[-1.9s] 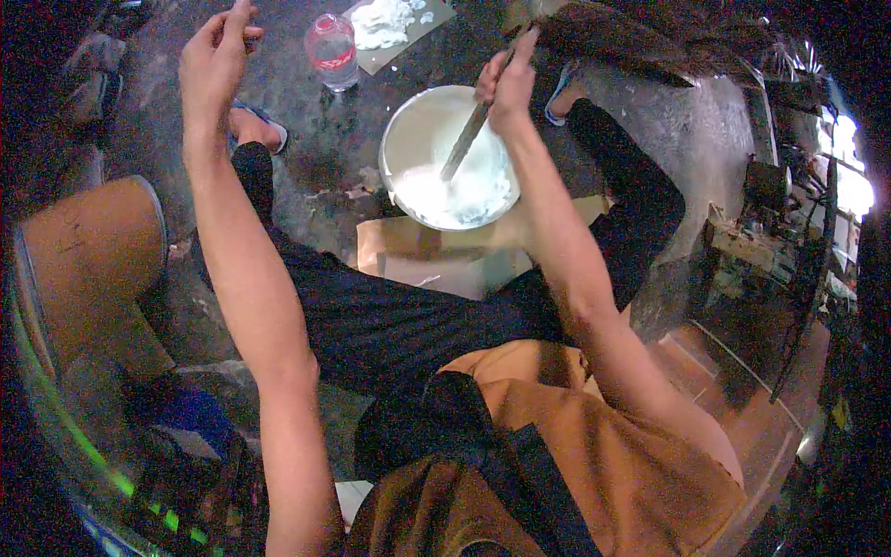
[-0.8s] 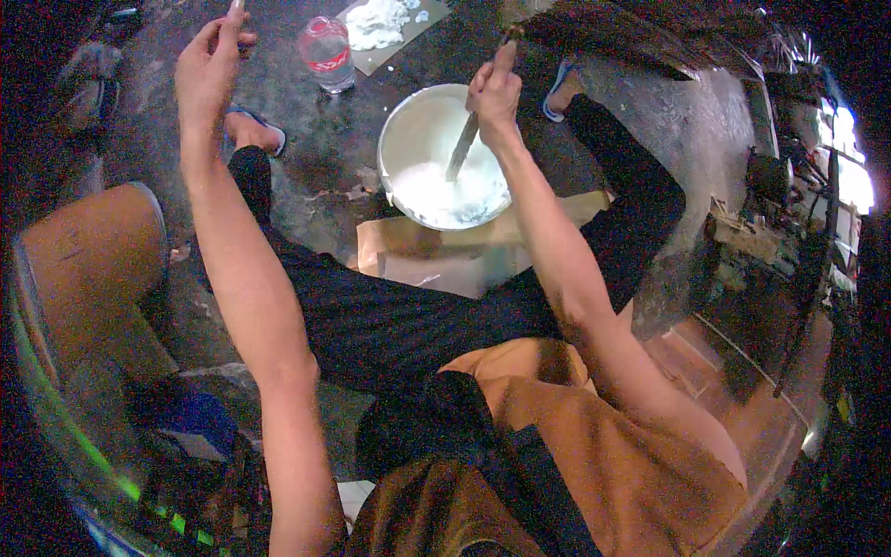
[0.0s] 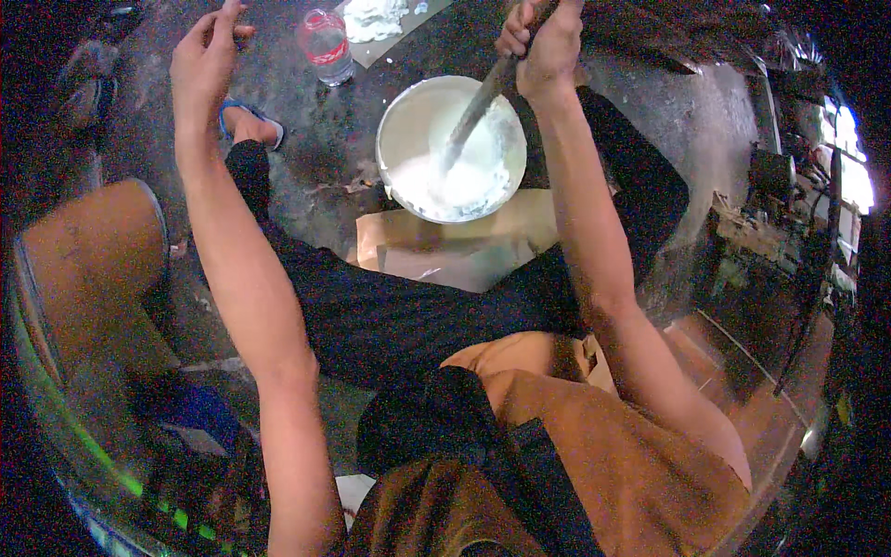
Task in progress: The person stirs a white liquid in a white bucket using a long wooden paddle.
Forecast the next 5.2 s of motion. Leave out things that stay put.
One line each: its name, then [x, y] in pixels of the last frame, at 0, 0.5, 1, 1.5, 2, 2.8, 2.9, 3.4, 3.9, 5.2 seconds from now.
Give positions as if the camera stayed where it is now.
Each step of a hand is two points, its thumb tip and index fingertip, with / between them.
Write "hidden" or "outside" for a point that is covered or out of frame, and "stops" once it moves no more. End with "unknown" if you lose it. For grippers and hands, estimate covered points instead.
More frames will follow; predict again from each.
long wooden paddle: [494, 84] [511, 80] [544, 86] [501, 109] [523, 82] [522, 101] [530, 102] [547, 125] [585, 148] outside
left hand: outside/[244, 7] outside/[240, 8] outside/[251, 5] outside/[253, 6] outside/[254, 6] outside outside outside/[255, 3] [234, 49]/[242, 68] [159, 78]/[178, 74]
right hand: outside/[532, 28] [612, 13]/[546, 39] [650, 16]/[589, 49] [573, 61]/[527, 80] [610, 50]/[548, 60] [614, 66]/[552, 79] [621, 71]/[556, 82] [661, 100]/[612, 102] [692, 146]/[658, 141] outside

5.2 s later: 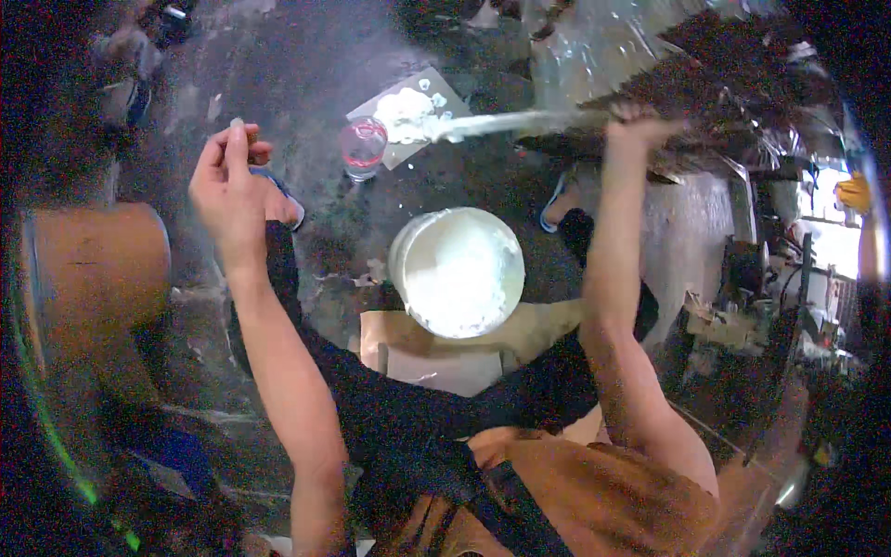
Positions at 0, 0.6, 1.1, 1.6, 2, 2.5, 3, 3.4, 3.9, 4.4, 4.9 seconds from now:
long wooden paddle: [550, 121] [461, 45] [488, 27] [648, 121] [530, 238] [534, 245] [526, 222] [526, 236] [500, 250] [531, 246] [508, 246]
left hand: [238, 125]/[255, 128] [264, 84]/[277, 92] [276, 73]/[283, 82] [285, 82]/[286, 88] [302, 98]/[297, 99] [302, 111]/[299, 112] [305, 104]/[305, 106] [299, 109]/[295, 110] [307, 129]/[306, 125] [300, 138]/[300, 134] [304, 137]/[303, 133]
right hand: [695, 137]/[653, 111] outside outside [820, 126]/[769, 113] [587, 222]/[547, 220] [645, 190]/[597, 203] [596, 198]/[549, 205] [623, 173]/[578, 190] [556, 211]/[521, 224] [620, 204]/[570, 217] [569, 200]/[531, 218]

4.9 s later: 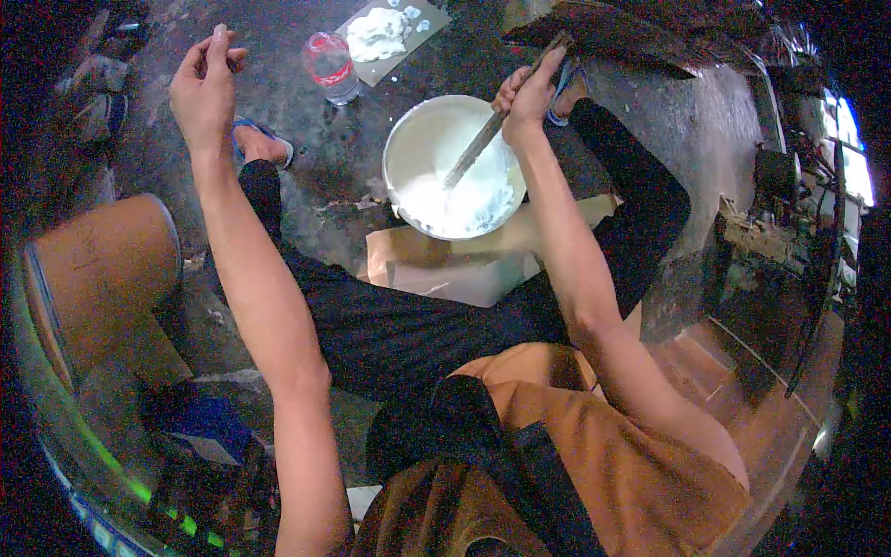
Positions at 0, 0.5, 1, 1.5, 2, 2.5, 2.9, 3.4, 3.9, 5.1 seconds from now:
long wooden paddle: [501, 117] [510, 91] [508, 102] [520, 104] [531, 114] [515, 111] [510, 93] [504, 106] [488, 110] [498, 98]
right hand: [562, 50]/[522, 81] [590, 33]/[532, 60] [582, 19]/[537, 57] [642, 9]/[594, 36] [634, 43]/[588, 56] [604, 55]/[555, 71] [603, 48]/[548, 64] [598, 32]/[550, 61] [556, 43]/[513, 72] [617, 19]/[567, 44]

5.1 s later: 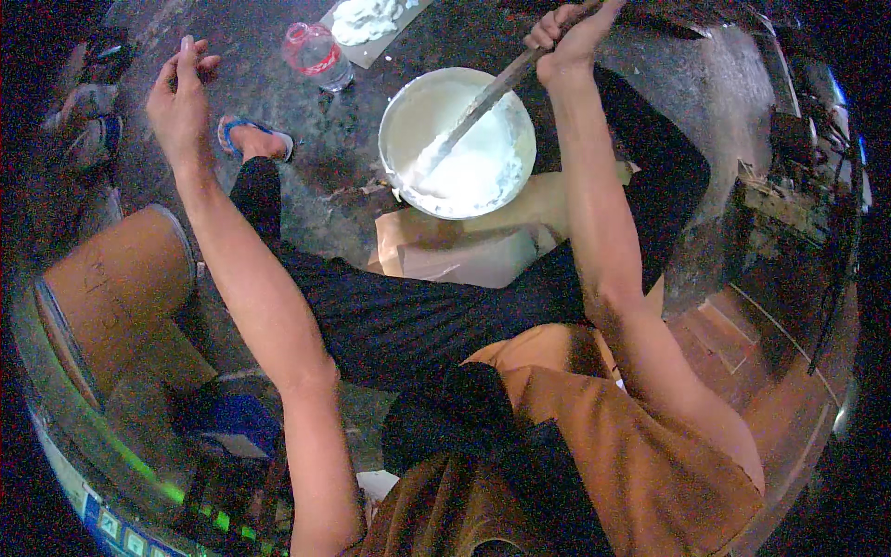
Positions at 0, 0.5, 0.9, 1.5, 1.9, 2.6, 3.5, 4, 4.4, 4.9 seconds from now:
long wooden paddle: [501, 84] [492, 86] [497, 77] [496, 84] [517, 70] [515, 60] [492, 90] [504, 69] [487, 83] [507, 68]
left hand: [191, 37]/[204, 39] [191, 34]/[206, 36] [191, 35]/[206, 38] [195, 30]/[208, 34] [196, 30]/[211, 33] [200, 26]/[211, 27] [192, 23]/[212, 36] [206, 14]/[223, 27] [197, 22]/[216, 32] [218, 2]/[235, 16]
right hand: outside/[572, 24] [567, 22]/[522, 52] outside/[542, 27] [583, 19]/[532, 49] [642, 7]/[573, 32] [637, 42]/[546, 42] [577, 7]/[517, 47] [540, 33]/[488, 57] outside/[508, 33] [502, 31]/[493, 35]

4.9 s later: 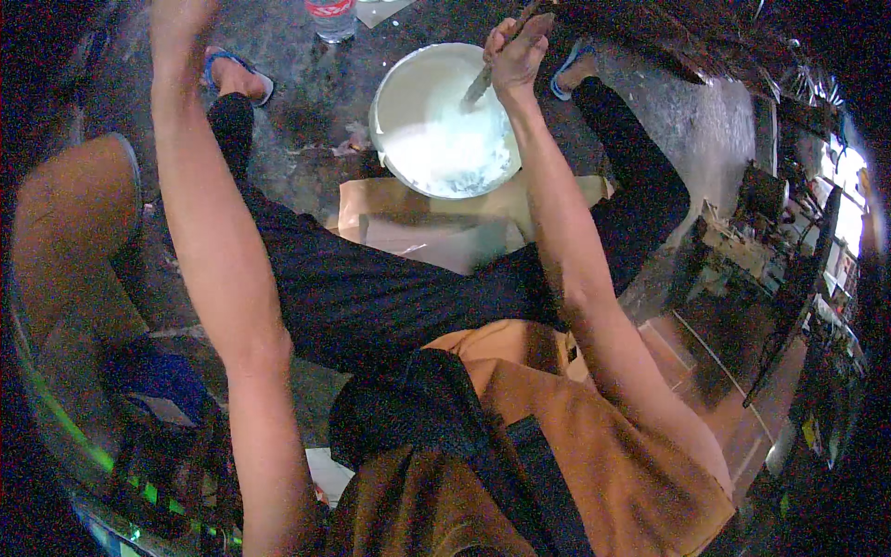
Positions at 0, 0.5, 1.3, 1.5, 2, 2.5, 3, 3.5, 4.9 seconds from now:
long wooden paddle: [498, 58] [492, 59] [508, 69] [512, 48] [512, 75] [520, 73] [527, 76] [512, 88] [522, 90]
right hand: [505, 20]/[491, 21] outside outside/[559, 24] outside/[556, 13] [596, 6]/[527, 37] [615, 28]/[539, 45] [627, 66]/[527, 65] [587, 80]/[516, 75] [636, 45]/[548, 65]

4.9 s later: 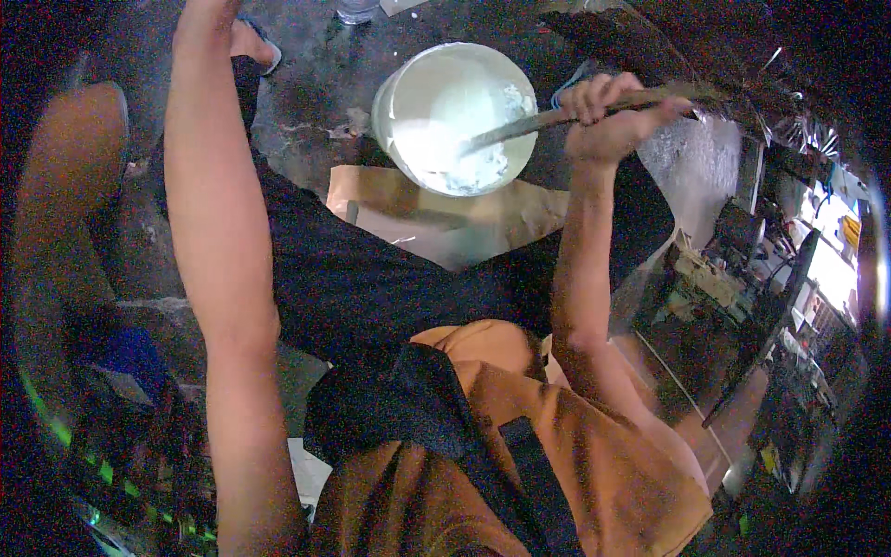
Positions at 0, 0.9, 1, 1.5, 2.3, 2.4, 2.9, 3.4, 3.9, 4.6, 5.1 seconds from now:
long wooden paddle: [574, 113] [582, 103] [564, 107] [551, 113] [569, 114] [556, 116] [575, 119] [562, 93] [553, 123] [558, 89] [557, 113]
right hand: [682, 103]/[603, 98] [669, 117]/[598, 95] [646, 116]/[580, 98] [631, 112]/[568, 103] [645, 123]/[579, 107] [651, 110]/[577, 102] [664, 123]/[584, 106] [651, 131]/[579, 106] [597, 127]/[547, 113] [648, 109]/[573, 91] [619, 108]/[569, 107]

